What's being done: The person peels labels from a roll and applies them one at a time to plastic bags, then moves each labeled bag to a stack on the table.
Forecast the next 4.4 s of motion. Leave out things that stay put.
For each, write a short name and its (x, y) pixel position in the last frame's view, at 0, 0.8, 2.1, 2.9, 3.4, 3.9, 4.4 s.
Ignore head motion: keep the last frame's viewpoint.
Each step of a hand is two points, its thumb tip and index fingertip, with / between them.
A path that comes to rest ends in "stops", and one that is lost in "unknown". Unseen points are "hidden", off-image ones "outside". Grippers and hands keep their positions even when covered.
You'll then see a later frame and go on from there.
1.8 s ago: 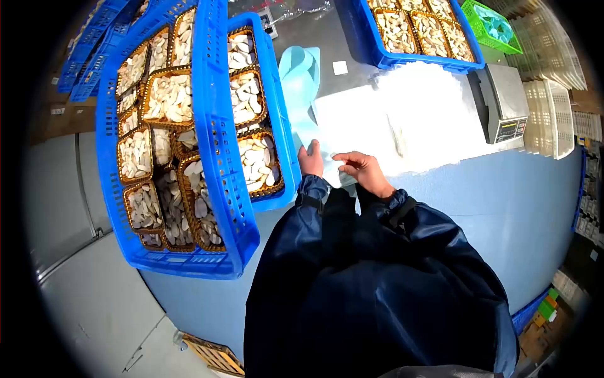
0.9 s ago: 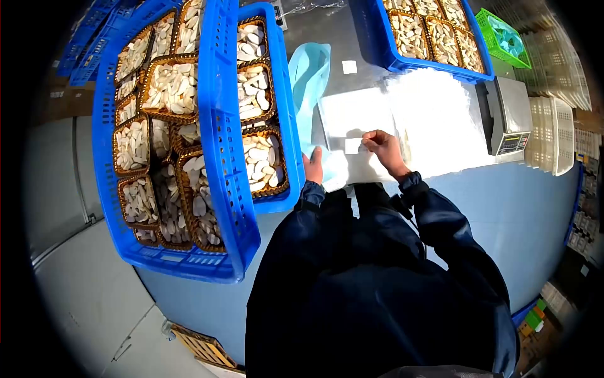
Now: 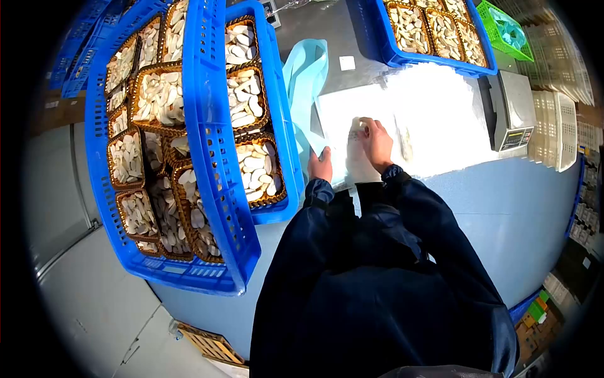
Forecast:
clear plastic bag: (357, 132) (360, 133) (435, 119) (435, 119) (435, 119) (435, 119) hidden
small white label: hidden hidden (339, 172) (361, 134) (363, 131) (371, 130) (402, 116)
clear plastic bag: hidden hidden (362, 130) (362, 130) (362, 130) (365, 131) (402, 122)
left hand: (327, 145)/(320, 143) (325, 144)/(318, 142) (328, 145)/(328, 150) (334, 143)/(332, 141) (334, 142)/(330, 140) (329, 140)/(326, 136) (322, 142)/(319, 144)
right hand: (360, 129)/(364, 117) (388, 121)/(393, 123) (350, 165)/(348, 157) (364, 130)/(365, 117) (384, 115)/(393, 100) (392, 118)/(393, 120) (441, 108)/(437, 107)

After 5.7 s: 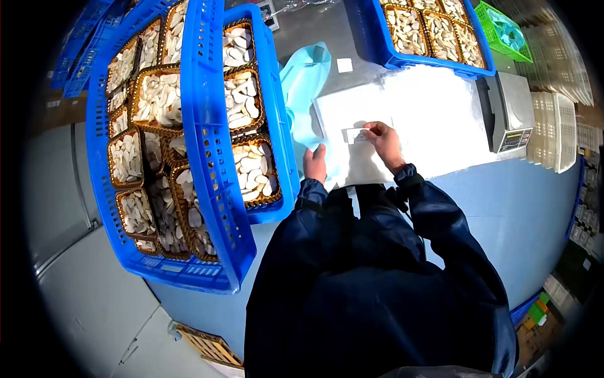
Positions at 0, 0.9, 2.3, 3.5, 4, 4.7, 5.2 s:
small white label: hidden hidden (331, 175) (357, 140) (359, 134) stops
right hand: (366, 129)/(366, 126) (374, 119)/(379, 107) (338, 171)/(334, 160) (364, 132)/(364, 131) (366, 130)/(367, 127) (365, 136)/(369, 119) (369, 130)/(371, 116)

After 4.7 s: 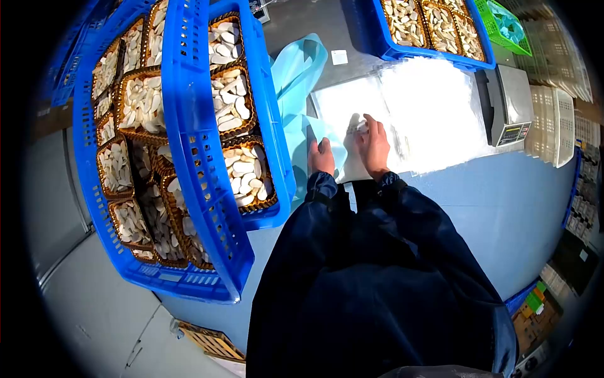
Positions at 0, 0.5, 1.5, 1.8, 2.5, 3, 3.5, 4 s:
small white label: (357, 130) (356, 130) (437, 125) (435, 127) (441, 118) hidden hidden hidden
clear plastic bag: (353, 127) (353, 127) (435, 114) (432, 112) (434, 113) (435, 119) stops
small white label: hidden hidden hidden hidden hidden (334, 181) (335, 177) (360, 134)
left hand: (325, 135)/(320, 138) (324, 136)/(318, 136) (315, 138)/(313, 135) (323, 135)/(321, 135) (310, 138)/(309, 138) (309, 136)/(309, 136) (323, 143)/(322, 151) (322, 141)/(321, 143)
right hand: (361, 131)/(365, 114) (366, 125)/(368, 111) (459, 119)/(451, 116) (457, 123)/(453, 129) (466, 114)/(465, 113) (348, 171)/(343, 151) (344, 168)/(341, 158) (368, 126)/(368, 123)

